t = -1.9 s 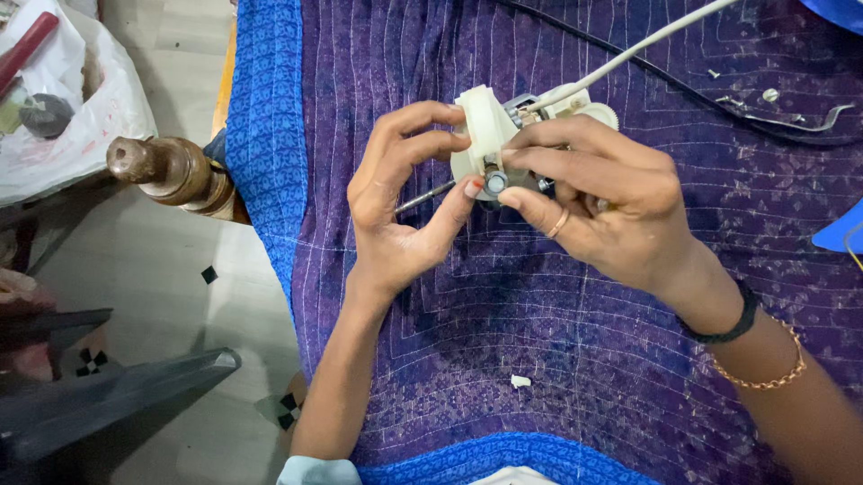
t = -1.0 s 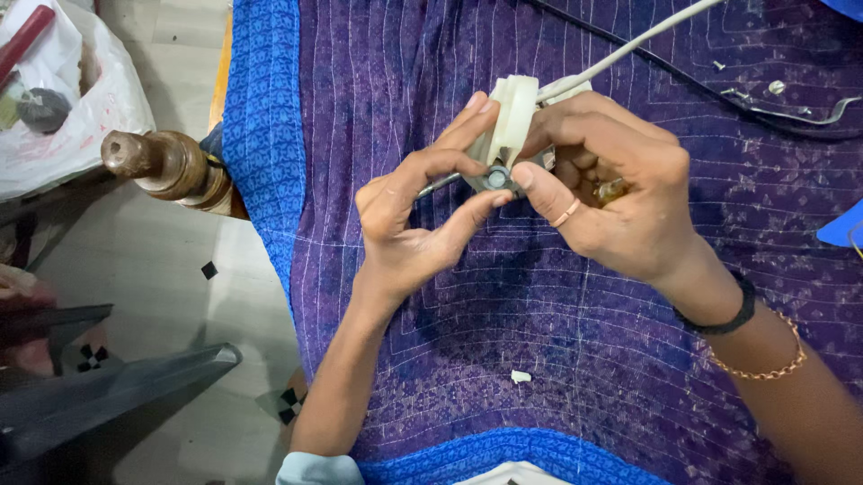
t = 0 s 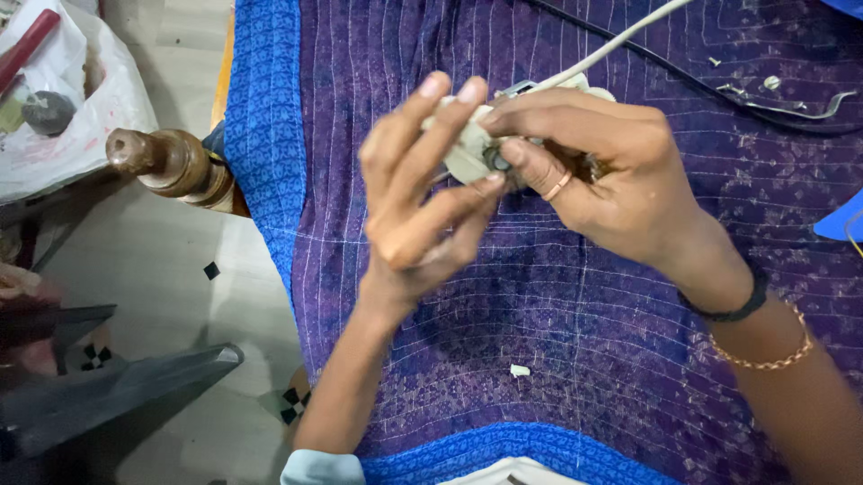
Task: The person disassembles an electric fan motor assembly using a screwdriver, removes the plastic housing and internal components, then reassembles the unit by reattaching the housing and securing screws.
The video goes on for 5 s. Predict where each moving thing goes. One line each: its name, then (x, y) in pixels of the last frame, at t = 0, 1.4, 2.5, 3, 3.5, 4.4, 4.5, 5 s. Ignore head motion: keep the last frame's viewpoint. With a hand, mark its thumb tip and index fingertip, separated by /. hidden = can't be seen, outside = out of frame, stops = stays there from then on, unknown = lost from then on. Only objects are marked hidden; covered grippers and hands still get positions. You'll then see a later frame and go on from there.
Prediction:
fan motor with white plastic bracket, gears and cable: (496, 128) (499, 129) (493, 131) (490, 137) (489, 152) (509, 146) stops
yellow-handled screwdriver: hidden (611, 179) (582, 206) (545, 233) (510, 277) (519, 244) (517, 245) (516, 251)
left hand: (506, 176)/(491, 185) (475, 183)/(475, 141) (432, 201)/(471, 163) (463, 214)/(479, 176) (455, 241)/(475, 212) (488, 223)/(508, 190) (484, 229)/(511, 197) (484, 236)/(515, 201)
right hand: (507, 151)/(496, 129) (515, 199)/(518, 160) (503, 201)/(508, 174) (494, 209)/(502, 187) (468, 247)/(491, 251) (513, 259)/(515, 263) (509, 261)/(510, 274) (510, 266)/(508, 295)

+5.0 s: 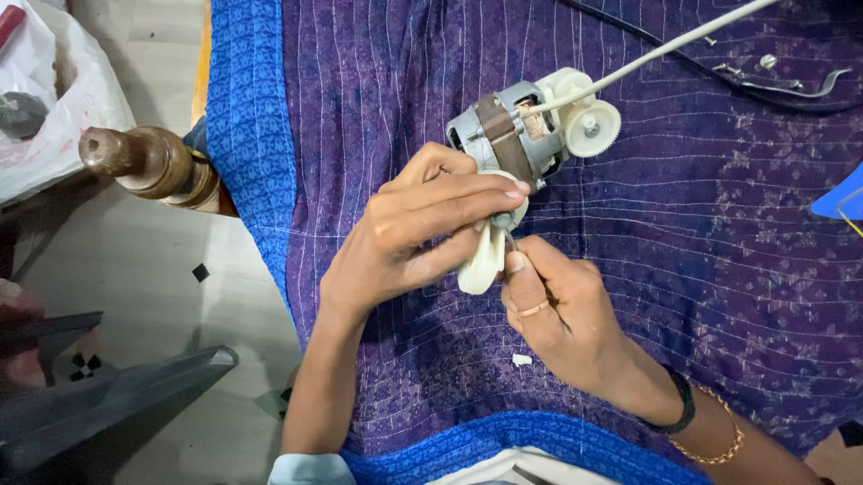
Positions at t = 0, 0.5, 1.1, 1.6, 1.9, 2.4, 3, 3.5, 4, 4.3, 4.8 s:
fan motor with white plastic bracket, gears and cable: (507, 141) (506, 144) (507, 141) (510, 141) (512, 139) (550, 215) (530, 211) (484, 162) (470, 141) (456, 128) (473, 122)
yellow-handled screwdriver: (514, 247) (515, 249) (516, 238) (565, 208) (598, 188) (662, 149) hidden hidden (526, 89) (543, 188) (550, 183)
left hand: (482, 233)/(515, 196) (487, 234)/(510, 187) (492, 228)/(510, 178) (496, 234)/(509, 178) (496, 232)/(509, 181) (530, 263)/(550, 233) (504, 243)/(503, 193) (430, 154)/(424, 107) (452, 167)/(431, 132) (436, 172)/(410, 139) (458, 198)/(447, 152)
right hand: (509, 262)/(507, 292) (513, 265)/(505, 287) (512, 252)/(502, 260) (517, 231)/(525, 193) (523, 234)/(527, 190) (652, 141)/(635, 112) (559, 286)/(564, 232) (512, 175)/(517, 119) (491, 120)/(492, 62) (457, 191)/(458, 155) (483, 172)/(464, 152)

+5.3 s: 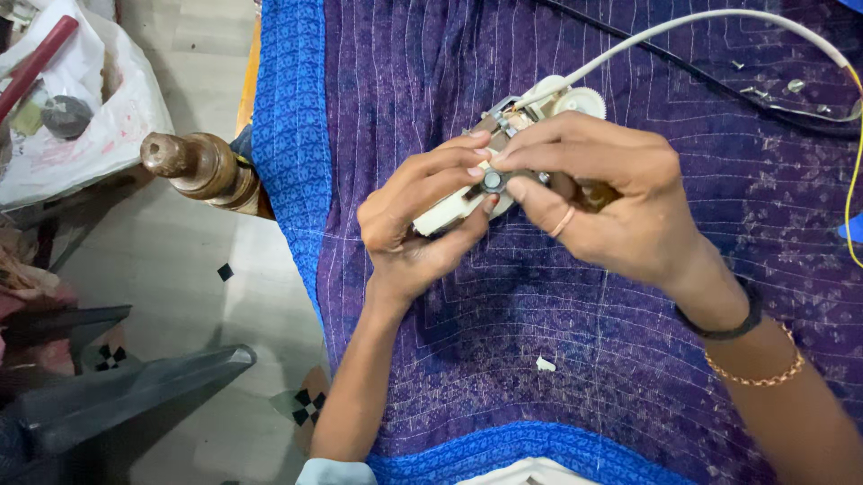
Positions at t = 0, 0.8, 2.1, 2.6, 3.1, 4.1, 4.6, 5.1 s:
fan motor with white plastic bracket, gears and cable: (506, 137) (498, 140) (497, 148) (495, 148) (496, 148) (497, 144) (500, 152) (507, 164)
yellow-handled screwdriver: (591, 193) (573, 200) (580, 197) (578, 202) (560, 216) (532, 244) (564, 223) (618, 216)
left hand: (492, 200)/(478, 169) (502, 213)/(483, 185) (493, 202)/(474, 188) (491, 203)/(472, 188) (493, 202)/(474, 190) (502, 205)/(477, 188) (489, 203)/(466, 186) (476, 198)/(456, 180)
right hand: (523, 191)/(508, 163) (524, 186)/(520, 169) (510, 211)/(502, 179) (512, 209)/(503, 183) (512, 200)/(511, 184) (504, 195)/(511, 168) (510, 228)/(522, 182) (663, 212)/(644, 209)

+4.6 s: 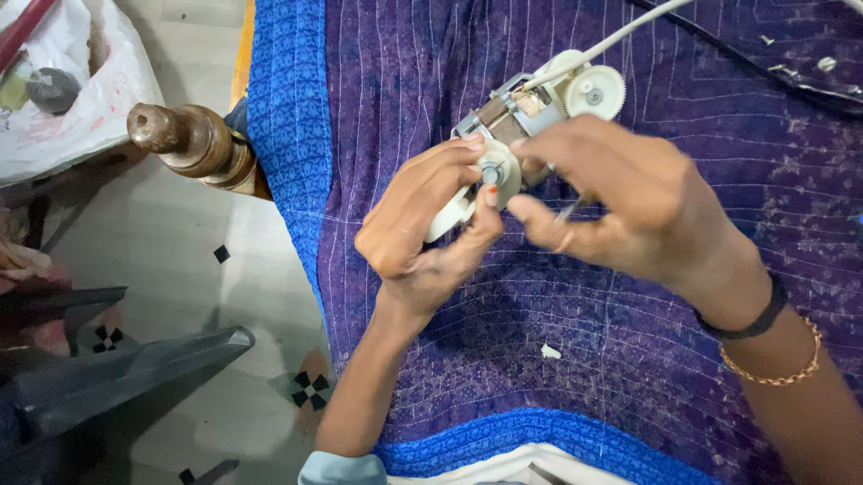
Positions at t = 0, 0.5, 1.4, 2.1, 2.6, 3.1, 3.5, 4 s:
fan motor with white plastic bracket, gears and cable: (506, 131) (513, 144) (511, 152) (508, 155) (508, 156) (514, 156) (510, 158) (509, 162)
yellow-handled screwdriver: (573, 207) (625, 200) (591, 258) (538, 250) (554, 253) (569, 281) (569, 287) (571, 297)
left hand: (493, 186)/(469, 167) (479, 181)/(459, 162) (484, 184)/(463, 167) (512, 225)/(494, 204) (521, 231)/(504, 209) (522, 267)/(516, 224) (517, 275)/(519, 229) (515, 285)/(520, 246)
right hand: (516, 213)/(528, 164) (673, 196)/(653, 193) (599, 269)/(563, 262) (535, 279)/(520, 243) (543, 285)/(541, 245) (557, 301)/(562, 257) (557, 302)/(570, 263) (560, 312)/(569, 272)

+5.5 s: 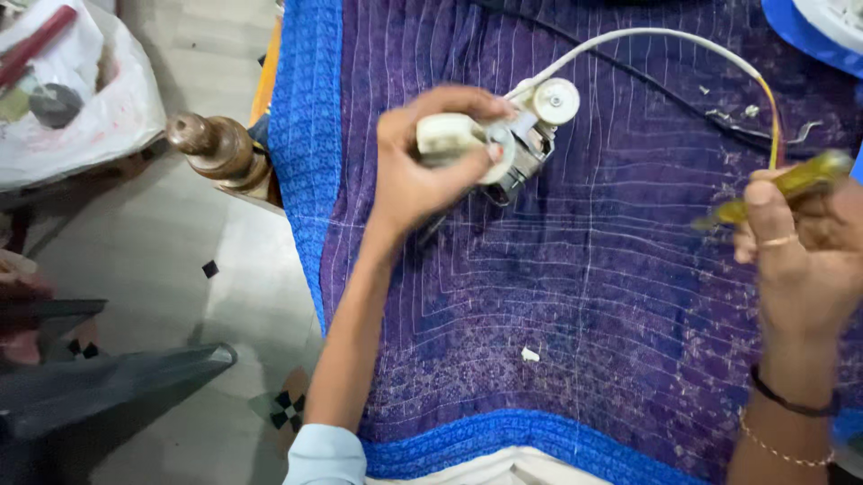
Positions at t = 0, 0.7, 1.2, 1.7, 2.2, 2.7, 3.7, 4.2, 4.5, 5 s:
fan motor with white plastic bracket, gears and cable: (515, 148) (454, 106) (470, 116) (522, 144) (519, 150) (517, 150) (521, 159) (517, 159) stops
yellow-handled screwdriver: (769, 193) (587, 208) (587, 216) (610, 241) (577, 267) (571, 269) (617, 297) (619, 252) (614, 263) (576, 268)
left hand: (497, 150)/(502, 107) (373, 17)/(384, 17) (401, 46)/(402, 10) (503, 202)/(517, 164) (512, 230)/(524, 197) (513, 235)/(526, 200) (545, 250)/(566, 215) (522, 247)/(545, 222) (514, 261)/(550, 237) (536, 257)/(565, 226)
right hand: (754, 198)/(759, 196) (583, 223)/(581, 187) (581, 227)/(580, 198) (596, 251)/(607, 215) (567, 277)/(568, 247) (566, 282)/(562, 254) (610, 323)/(613, 296) (597, 282)/(595, 250) (610, 293)/(608, 268) (595, 284)/(575, 292)

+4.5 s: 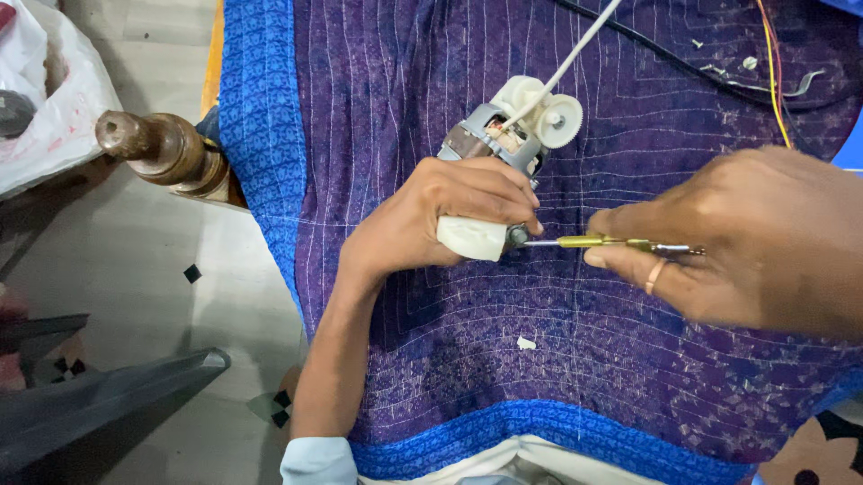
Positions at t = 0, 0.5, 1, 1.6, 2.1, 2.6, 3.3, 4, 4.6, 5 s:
fan motor with white plastic bracket, gears and cable: (491, 148) (489, 145) (492, 141) (495, 148) (497, 147) (497, 154) (501, 162) (498, 152) (494, 150) (486, 176)
yellow-handled screwdriver: (607, 244) (568, 252) (602, 265) (617, 270) (577, 298) (565, 291) (614, 288) (524, 262) (534, 240) (594, 243)
left hand: (499, 253)/(535, 224) (522, 246)/(550, 211) (519, 234)/(543, 203) (541, 255)/(569, 208) (541, 217)/(542, 187) (537, 216)/(537, 197) (564, 247)/(579, 204) (523, 200)/(513, 172) (535, 217)/(518, 164) (515, 230)/(518, 197)
right hand: (605, 278)/(601, 250) (588, 268)/(569, 278) (607, 290)/(603, 248) (648, 332)/(623, 277) (570, 323)/(581, 287) (560, 315)/(563, 279) (612, 304)/(600, 288) (511, 270)/(527, 248) (545, 259)/(514, 272) (604, 266)/(576, 253)

